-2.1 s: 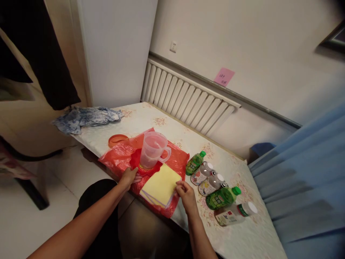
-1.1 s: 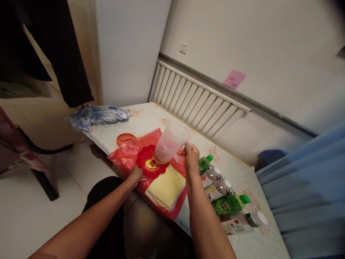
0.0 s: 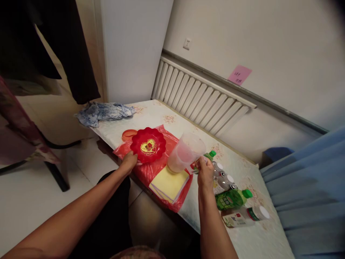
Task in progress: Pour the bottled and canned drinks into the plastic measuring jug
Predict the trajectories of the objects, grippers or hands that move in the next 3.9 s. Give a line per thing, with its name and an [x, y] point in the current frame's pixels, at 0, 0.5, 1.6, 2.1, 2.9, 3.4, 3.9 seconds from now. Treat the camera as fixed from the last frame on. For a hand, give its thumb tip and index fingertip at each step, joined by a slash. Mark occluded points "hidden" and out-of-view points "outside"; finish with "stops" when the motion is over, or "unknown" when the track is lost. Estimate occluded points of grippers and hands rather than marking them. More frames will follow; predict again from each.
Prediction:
translucent plastic measuring jug: [184, 153] [172, 148] [164, 150] stops
red scalloped plate: [148, 145] [138, 134] [147, 115] [160, 114] [170, 120] [173, 123] [175, 126]
left hand: [139, 153]/[139, 152] [134, 145]/[135, 142] [139, 127]/[140, 122] [150, 125]/[150, 120] [154, 126]/[156, 121] [157, 127]/[159, 123] [158, 129]/[161, 124]
right hand: [201, 156]/[200, 163] [185, 149]/[183, 155] [174, 152]/[173, 157] stops

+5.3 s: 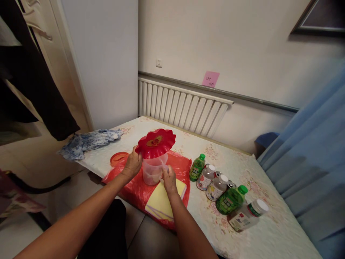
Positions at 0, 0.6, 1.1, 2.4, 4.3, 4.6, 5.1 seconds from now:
red scalloped plate: [156, 143] [156, 143] [156, 143] [156, 144] [158, 146] [157, 143] [136, 139]
left hand: [140, 153]/[142, 149] [140, 153]/[142, 150] [140, 153]/[142, 150] [140, 153]/[142, 148] [142, 153]/[144, 150] [142, 153]/[144, 150] [130, 151]/[127, 150]

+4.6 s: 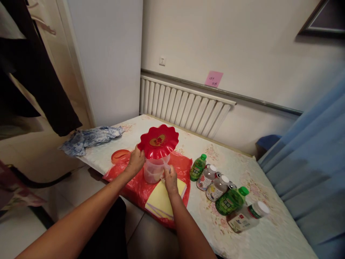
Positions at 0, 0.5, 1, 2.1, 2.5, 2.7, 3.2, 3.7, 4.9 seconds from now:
translucent plastic measuring jug: [156, 168] [157, 163] [162, 152] [162, 147] [152, 156] stops
red scalloped plate: [158, 142] [138, 137] [127, 152] [150, 170] stops
left hand: [144, 152]/[146, 148] [132, 149]/[129, 147] [122, 161]/[120, 161] [145, 174]/[142, 174] [143, 177]/[140, 176] [144, 178]/[141, 176] [140, 179]/[139, 178] [156, 189]/[153, 190] [183, 196]/[184, 179]
right hand: [166, 166]/[166, 172] [166, 164]/[165, 169] [174, 153]/[173, 159] [172, 146]/[172, 153] [160, 155]/[161, 160] [160, 158]/[160, 163] [163, 164]/[166, 162] [179, 191]/[177, 190] [194, 205]/[200, 185]

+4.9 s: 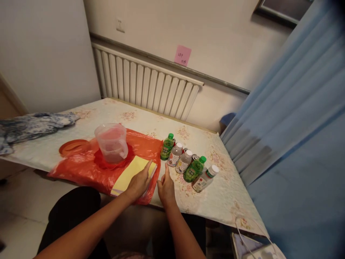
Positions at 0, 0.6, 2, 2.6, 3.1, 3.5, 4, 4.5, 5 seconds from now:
left hand: [148, 177]/[150, 162] [141, 181]/[145, 164] [142, 181]/[145, 165] [141, 181]/[145, 165] [141, 182]/[145, 165] [141, 181]/[145, 166] [141, 181]/[144, 166] [145, 178]/[146, 176] [145, 178]/[146, 178]
right hand: [160, 182]/[166, 164] [157, 181]/[164, 166] [157, 181]/[164, 167] [158, 182]/[164, 167] [158, 184]/[164, 167] [159, 184]/[164, 167] [158, 183]/[162, 168] [192, 192]/[196, 186] [200, 184]/[207, 176]

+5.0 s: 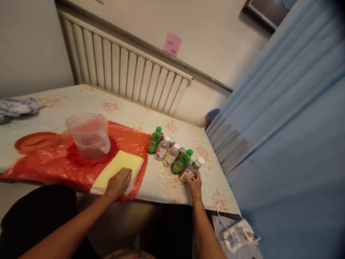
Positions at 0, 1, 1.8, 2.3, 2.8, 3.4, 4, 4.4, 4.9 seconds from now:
clear tea bottle with white label and green neck band: [191, 171] [162, 182] [144, 179] [134, 169] [129, 144] [124, 120] [119, 117] [109, 112] [100, 112]
white bottle cap: [200, 161] [165, 166] [134, 164] [103, 152] [114, 162] [111, 164] stops
left hand: [131, 174]/[132, 173] [157, 173]/[159, 155] [141, 168]/[146, 158] [116, 155]/[113, 151] [121, 165]/[123, 164] [117, 168]/[122, 165] stops
right hand: [186, 176]/[193, 168] [159, 188]/[164, 172] [145, 189]/[146, 173] [135, 178]/[137, 162] unknown

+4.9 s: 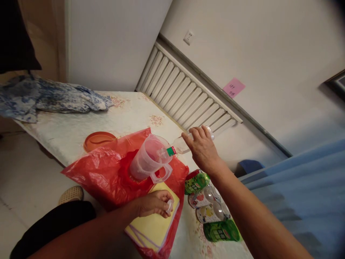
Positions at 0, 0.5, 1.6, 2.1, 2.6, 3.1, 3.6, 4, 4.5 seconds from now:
clear tea bottle with white label and green neck band: [184, 145] [183, 146] [192, 214] [187, 217] [187, 218] [185, 215] [185, 214] [186, 212] [189, 203]
white bottle cap: [170, 205] [170, 205] [173, 195] [174, 200] [174, 200] [175, 197] [177, 195] [180, 193] [188, 184]
left hand: [170, 210]/[171, 203] [171, 209]/[171, 203] [175, 198]/[175, 193] [175, 203]/[177, 195] [176, 204]/[180, 198] [178, 203]/[178, 192] [180, 203]/[179, 191] [175, 199]/[177, 189] [172, 197]/[173, 191]
right hand: [193, 141]/[182, 134] [191, 142]/[181, 135] [194, 228]/[195, 205] [190, 230]/[190, 207] [187, 229]/[189, 208] [183, 227]/[186, 209] [181, 224]/[185, 209] [183, 223]/[188, 205] [184, 212]/[191, 194]

